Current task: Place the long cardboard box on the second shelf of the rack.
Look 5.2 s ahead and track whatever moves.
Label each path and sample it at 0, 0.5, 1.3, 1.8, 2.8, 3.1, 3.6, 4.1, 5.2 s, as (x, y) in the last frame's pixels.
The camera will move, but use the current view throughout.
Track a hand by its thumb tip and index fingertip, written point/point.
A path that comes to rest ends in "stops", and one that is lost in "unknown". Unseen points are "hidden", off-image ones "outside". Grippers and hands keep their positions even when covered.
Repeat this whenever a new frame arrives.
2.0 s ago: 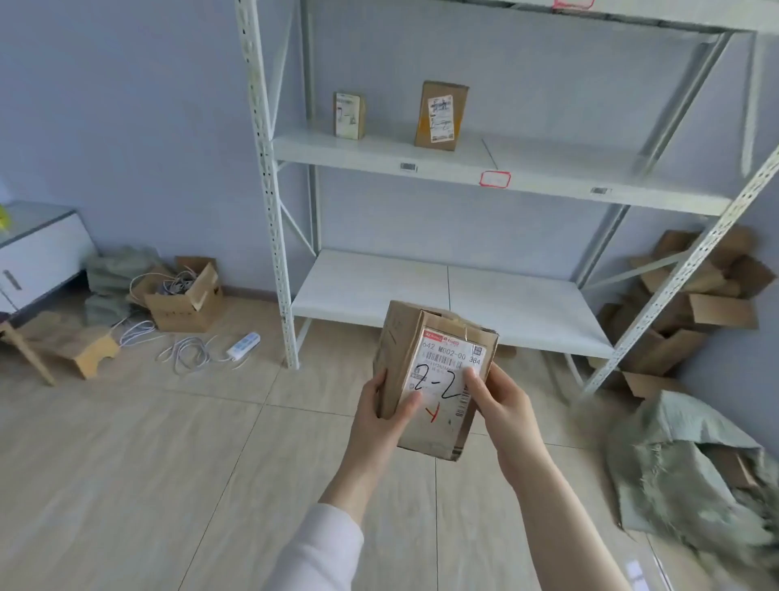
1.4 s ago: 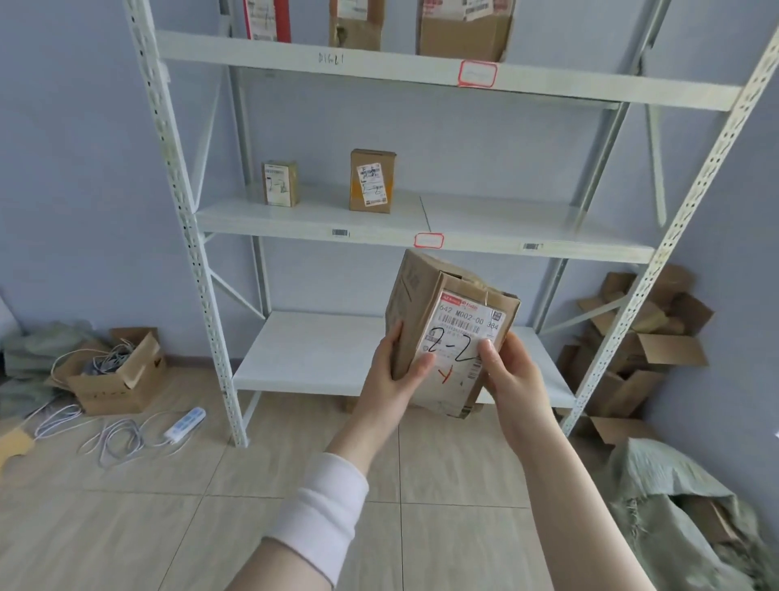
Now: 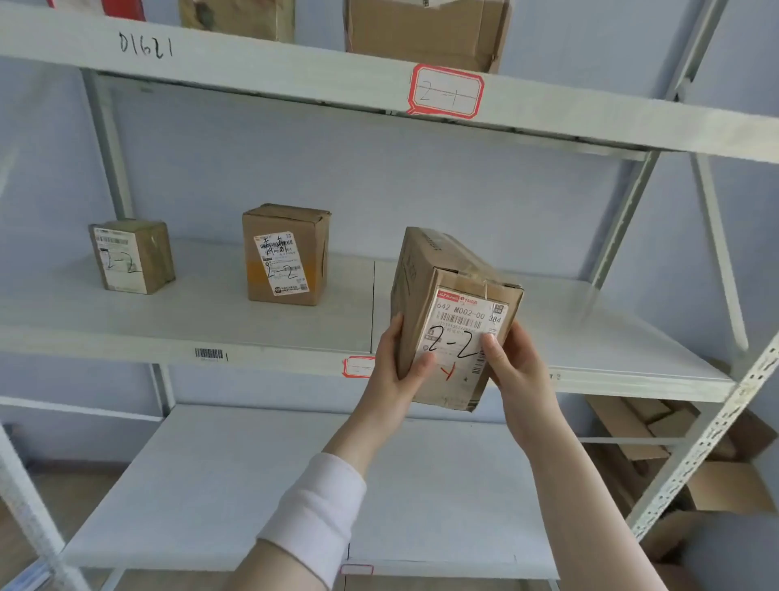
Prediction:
long cardboard box marked 2-2: (453, 319) (428, 287) (417, 280) (416, 280) (413, 270) (404, 277) (404, 277) (404, 277) hidden
left hand: (434, 352)/(407, 312) (412, 309)/(395, 284) (405, 310)/(393, 286) (406, 311)/(390, 285) (402, 298)/(388, 280) (394, 313)/(377, 291) (374, 398)/(357, 366) outside unknown
right hand: (482, 334)/(475, 313) (439, 294)/(440, 283) (427, 297)/(431, 285) (425, 321)/(428, 303) (417, 304)/(425, 291) (414, 317)/(431, 296) (404, 400)/(410, 370) outside/(270, 562) unknown

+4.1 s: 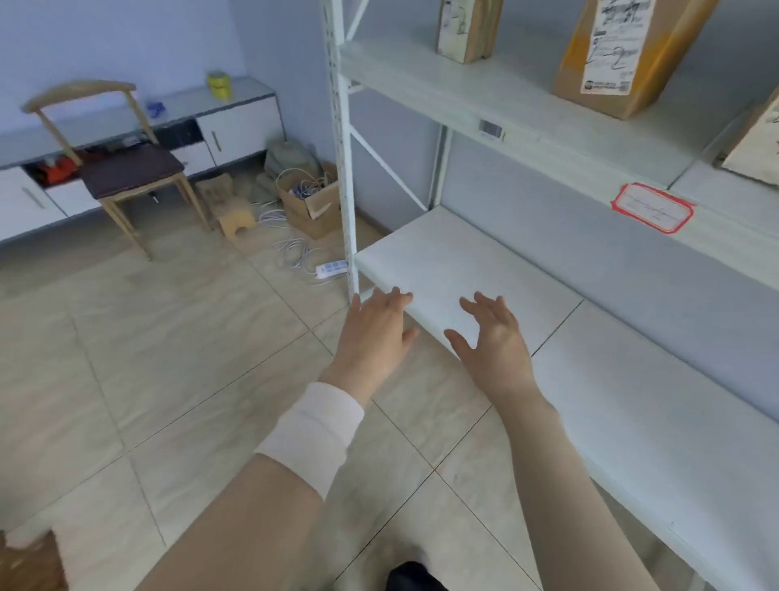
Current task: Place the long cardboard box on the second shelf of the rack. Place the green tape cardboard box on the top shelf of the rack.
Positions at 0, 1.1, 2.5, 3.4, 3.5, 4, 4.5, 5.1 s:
left hand: (416, 321)/(409, 287) outside outside outside outside outside outside outside
right hand: (449, 329)/(464, 294) outside outside outside outside outside outside outside

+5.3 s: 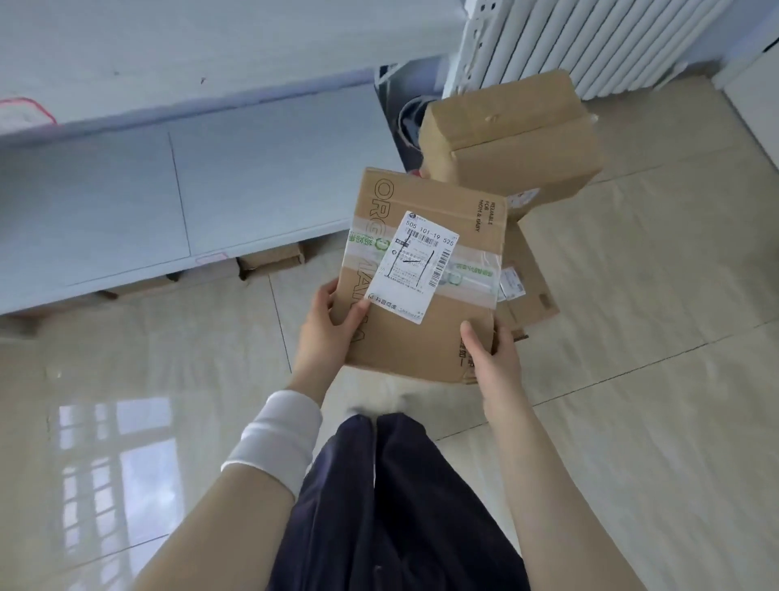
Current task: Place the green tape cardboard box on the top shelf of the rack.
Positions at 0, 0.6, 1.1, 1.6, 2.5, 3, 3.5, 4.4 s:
cardboard box with green tape: (422, 275) (384, 379) (303, 342) hidden hidden hidden hidden hidden
left hand: (366, 297)/(345, 278) (339, 428)/(297, 400) (210, 439)/(119, 377) unknown
right hand: (461, 319)/(480, 303) (445, 401)/(449, 365) (428, 382)/(444, 305) unknown

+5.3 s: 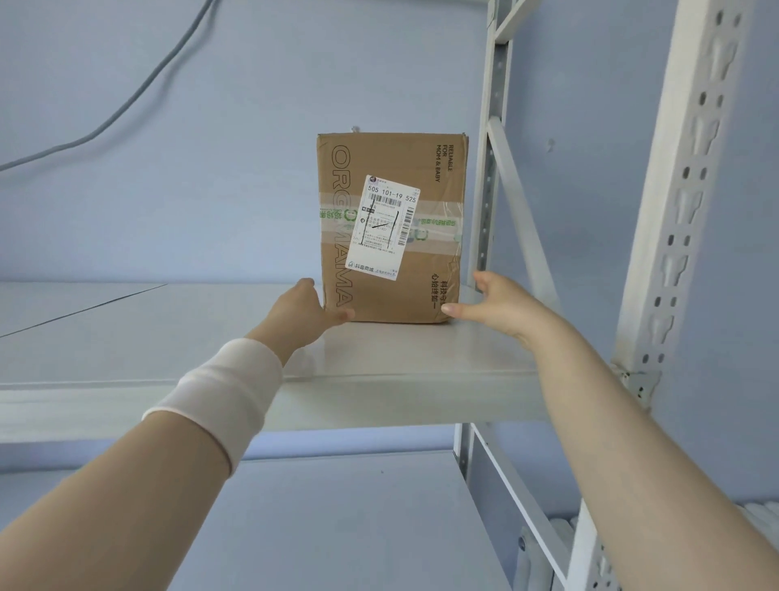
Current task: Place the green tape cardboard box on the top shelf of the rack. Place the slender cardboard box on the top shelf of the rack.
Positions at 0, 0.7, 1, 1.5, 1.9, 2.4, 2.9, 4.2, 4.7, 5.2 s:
left hand: (354, 309)/(309, 280) (432, 454)/(419, 370) outside/(655, 557) outside outside outside outside outside outside outside
right hand: (441, 308)/(472, 270) (519, 504)/(555, 429) outside unknown

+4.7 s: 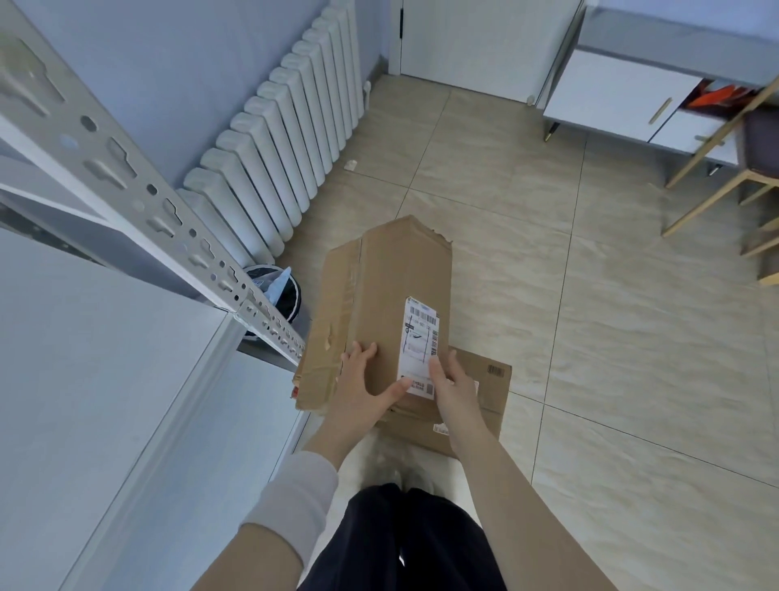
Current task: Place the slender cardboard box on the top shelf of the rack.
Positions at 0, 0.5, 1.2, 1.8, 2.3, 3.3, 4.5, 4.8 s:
slender cardboard box with torn edge: (380, 317) (374, 315) (436, 335) outside outside hidden hidden hidden
left hand: (413, 377)/(373, 339) (376, 367)/(345, 338) (461, 422)/(415, 393) outside outside unknown
right hand: (425, 349)/(443, 346) (403, 374)/(418, 349) (498, 415)/(493, 360) outside outside unknown

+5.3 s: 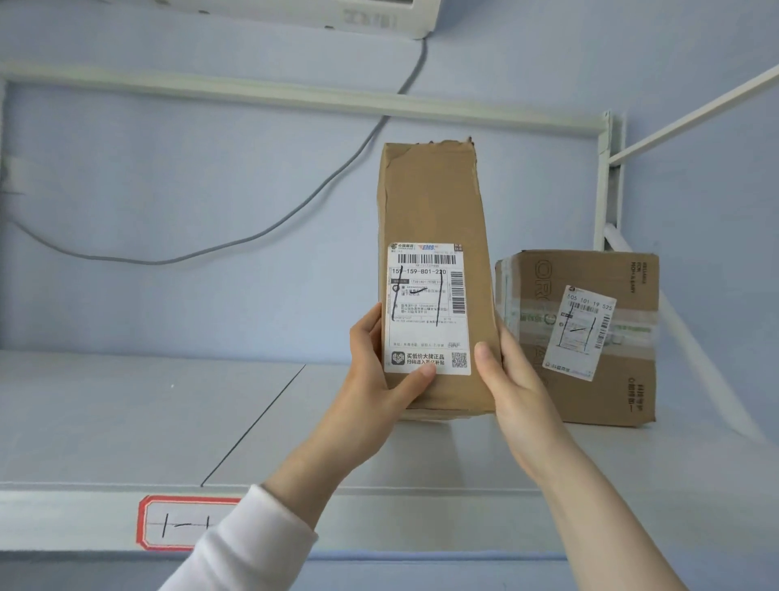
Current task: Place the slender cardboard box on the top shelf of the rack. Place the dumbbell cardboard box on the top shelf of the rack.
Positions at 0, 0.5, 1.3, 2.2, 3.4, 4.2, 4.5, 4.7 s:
slender cardboard box with torn edge: (435, 280) (441, 305) (409, 310) (402, 309) (402, 309) hidden hidden hidden
left hand: (427, 366)/(391, 305) (423, 401)/(393, 322) (384, 392)/(369, 334) (370, 410)/(361, 379) outside unknown
right hand: (472, 342)/(475, 298) (461, 388)/(458, 347) (422, 385)/(430, 355) (415, 402)/(433, 368) outside unknown

